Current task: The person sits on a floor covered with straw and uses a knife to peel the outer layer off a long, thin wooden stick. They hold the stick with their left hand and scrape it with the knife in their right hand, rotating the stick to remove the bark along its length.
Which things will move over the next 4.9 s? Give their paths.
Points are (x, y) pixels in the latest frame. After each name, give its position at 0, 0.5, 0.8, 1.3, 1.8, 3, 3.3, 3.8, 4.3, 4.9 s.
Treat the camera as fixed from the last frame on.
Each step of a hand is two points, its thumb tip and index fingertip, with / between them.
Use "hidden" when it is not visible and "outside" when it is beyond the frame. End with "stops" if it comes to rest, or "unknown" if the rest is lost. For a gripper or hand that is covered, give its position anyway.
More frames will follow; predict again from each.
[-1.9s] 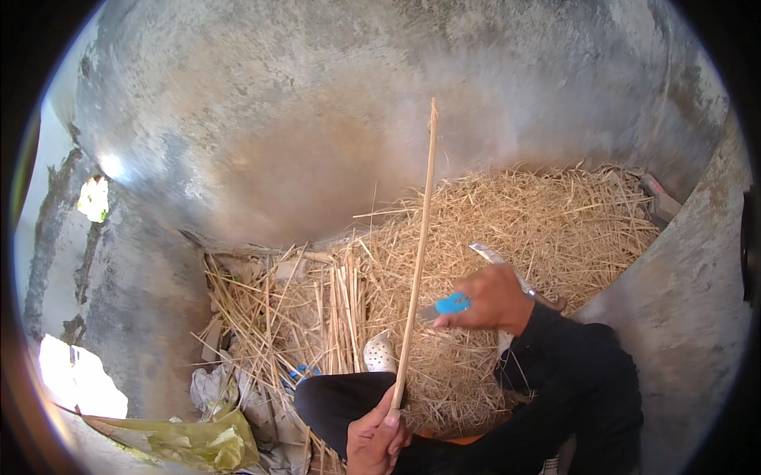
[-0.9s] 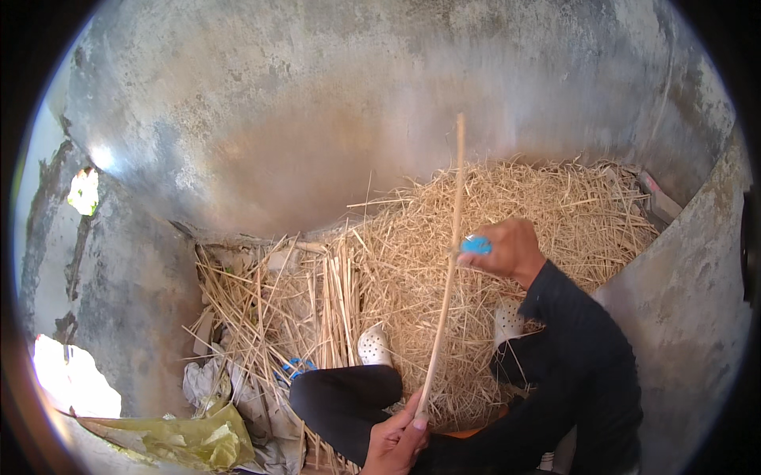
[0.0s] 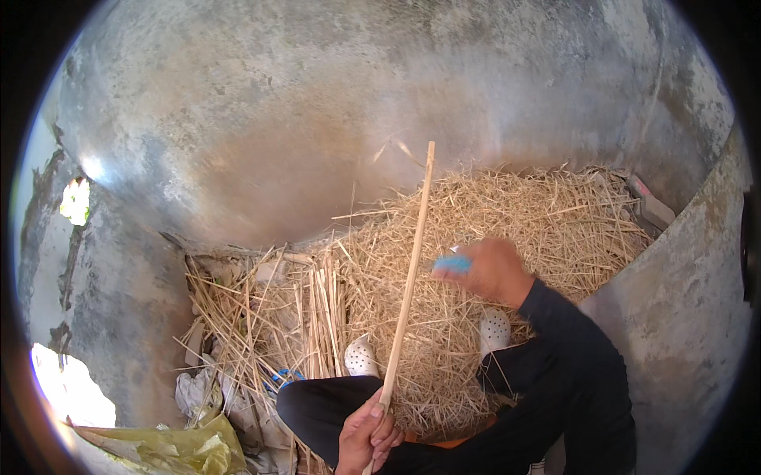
long thin wooden stick: (405, 304) (399, 304) (410, 305) (426, 307) (456, 318) (406, 305) (428, 312) (461, 313) (398, 284) (394, 288)
blue utility knife: (451, 265) (416, 321) (423, 316) (458, 237) (511, 195) (428, 314) (459, 251) (512, 180) (419, 314) (420, 309)
right hand: (436, 279)/(469, 273) (403, 330)/(443, 309) (410, 336)/(448, 316) (443, 249)/(478, 243) (492, 186)/(518, 216) (415, 327)/(451, 309) (440, 265)/(476, 260) (495, 179)/(527, 200) (407, 347)/(444, 313) (408, 331)/(450, 300)

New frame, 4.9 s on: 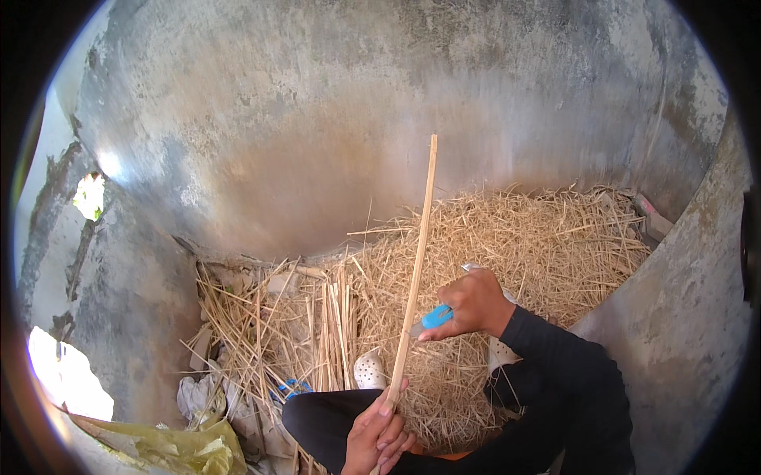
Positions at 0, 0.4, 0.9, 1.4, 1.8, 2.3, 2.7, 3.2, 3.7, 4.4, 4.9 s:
long thin wooden stick: (413, 297) (408, 290) (413, 286) (416, 286) (421, 289) (433, 297) (442, 298) (461, 318) (425, 305) (429, 316) (417, 314)
blue utility knife: (435, 318) (441, 311) (432, 346) (426, 355) (428, 348) (459, 281) (477, 244) (509, 204) (448, 316) (441, 327) (435, 335)
left hand: (388, 406)/(404, 388) (376, 407)/(395, 387) (381, 407)/(401, 386) (386, 409)/(405, 389) (390, 407)/(408, 387) (398, 415)/(420, 400) (407, 423)/(427, 405) (417, 428)/(432, 415) (394, 417)/(412, 402) (404, 420)/(418, 401) (396, 417)/(411, 400)
right hand: (423, 338)/(464, 310) (428, 332)/(463, 311) (421, 361)/(454, 335) (418, 364)/(453, 344) (419, 363)/(452, 334) (440, 307)/(475, 295) (461, 255)/(494, 253) (492, 201)/(520, 224) (434, 325)/(464, 315) (437, 335)/(463, 325) (424, 340)/(457, 326)

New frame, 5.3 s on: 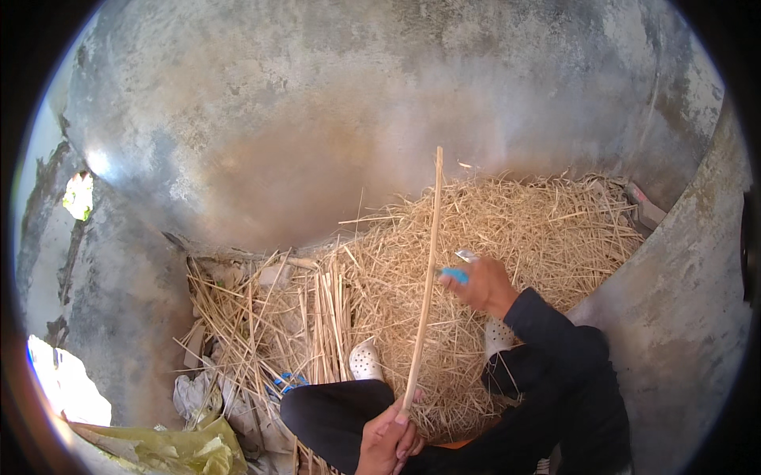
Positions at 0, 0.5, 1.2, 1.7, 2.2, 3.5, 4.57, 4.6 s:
long thin wooden stick: (426, 304) (467, 322) (424, 292) (413, 285) (427, 288) (414, 293) (453, 318) (455, 316)
blue utility knife: (453, 275) (505, 202) (466, 264) (430, 337) (452, 280) (431, 316) (488, 225) (493, 222)
left hand: (402, 412)/(418, 395) (431, 442)/(445, 436) (391, 400)/(412, 404) (389, 393)/(404, 414) (401, 401)/(412, 420) (395, 389)/(402, 409) (426, 421)/(425, 438) (430, 421)/(428, 439)
right hand: (438, 291)/(465, 288) (485, 200)/(509, 222) (451, 274)/(472, 281) (420, 340)/(452, 316) (439, 296)/(465, 283) (421, 333)/(453, 302) (472, 225)/(503, 238) (477, 222)/(508, 235)

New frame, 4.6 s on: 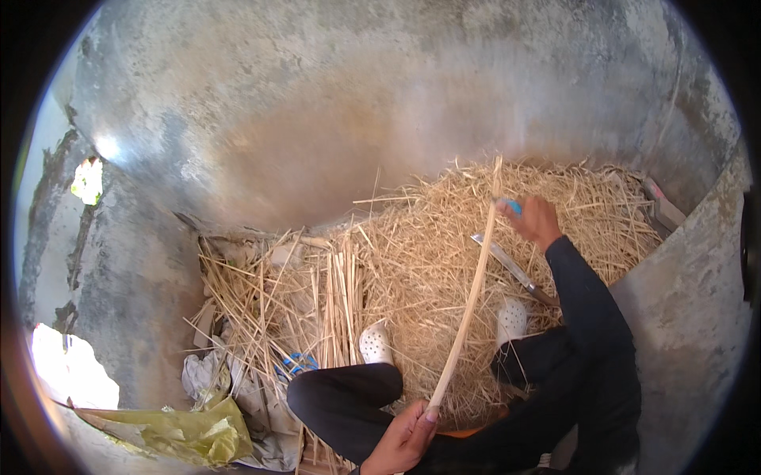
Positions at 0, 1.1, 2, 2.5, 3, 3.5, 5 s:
long thin wooden stick: (472, 304) (432, 283) (445, 278) (493, 303) (428, 279) (432, 284) (471, 294)
blue utility knife: (512, 207) (442, 320) (475, 249) (542, 182) (452, 293) (440, 323) (517, 188)
left hand: (440, 412)/(436, 429) (402, 389)/(411, 406) (415, 394)/(418, 411) (447, 414)/(450, 410) (394, 403)/(411, 377) (417, 404)/(417, 380) (434, 429)/(435, 402)
right hand: (496, 206)/(527, 221) (432, 342)/(467, 316) (459, 268)/(494, 249) (523, 177)/(550, 201) (435, 312)/(467, 291) (432, 326)/(464, 305) (502, 183)/(526, 205)

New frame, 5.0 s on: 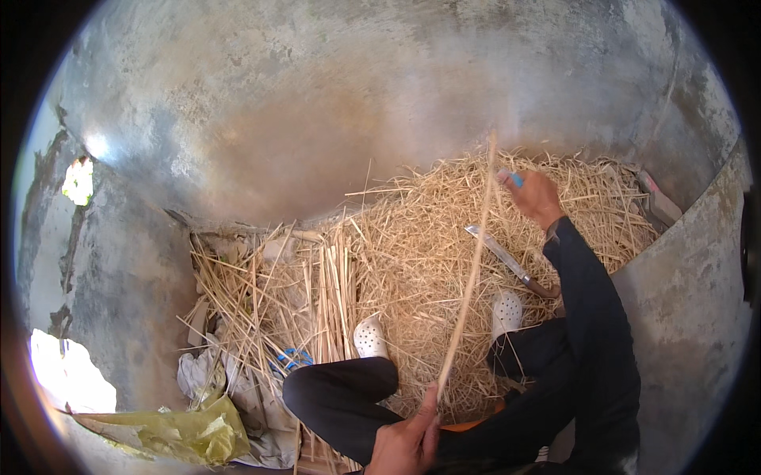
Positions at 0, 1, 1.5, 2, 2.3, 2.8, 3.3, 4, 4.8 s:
long thin wooden stick: (470, 287) (429, 278) (429, 276) (448, 286) (433, 271) (449, 281) (476, 288) (428, 283) (437, 283)
blue utility knife: (515, 180) (447, 285) (439, 309) (479, 224) (453, 281) (472, 232) (461, 260) (442, 304) (458, 255)
left hand: (433, 426)/(435, 398) (411, 404)/(404, 374) (413, 408)/(409, 377) (421, 417)/(418, 380) (416, 406)/(409, 370) (424, 422)/(423, 391) (440, 412)/(439, 383) (412, 403)/(405, 373) (421, 401)/(414, 371)
right hand: (500, 175)/(524, 197) (434, 310)/(472, 290) (430, 329)/(460, 304) (464, 233)/(497, 242) (442, 303)/(473, 278) (458, 238)/(468, 229) (505, 179)/(528, 214) (432, 327)/(467, 301) (443, 265)/(478, 256)

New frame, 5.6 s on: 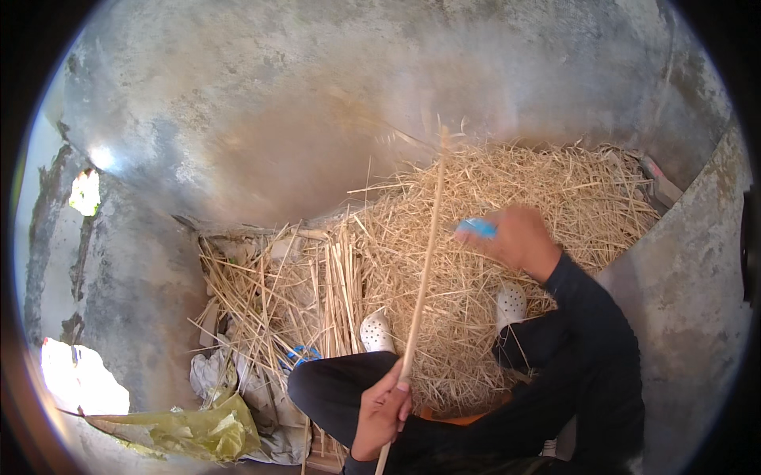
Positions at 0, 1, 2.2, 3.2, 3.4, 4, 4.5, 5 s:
long thin wooden stick: (424, 280) (430, 267) (434, 258) (438, 276) (454, 286) (437, 267) (436, 266) (419, 273)
blue utility knife: (477, 228) (447, 267) (443, 294) (466, 233) (487, 194) (456, 248) (456, 252) (431, 293)
left hand: (405, 382)/(406, 358) (410, 378)/(413, 349) (409, 381)/(415, 355) (429, 412)/(415, 379) (445, 424)/(433, 390) (408, 390)/(421, 368) (419, 348)/(429, 336) (414, 355)/(413, 337)
right hand: (460, 241)/(499, 245) (435, 280)/(469, 270) (435, 303)/(468, 282) (447, 253)/(482, 250) (469, 196)/(502, 214) (437, 258)/(453, 269) (442, 255)/(455, 270) (426, 299)/(463, 289)

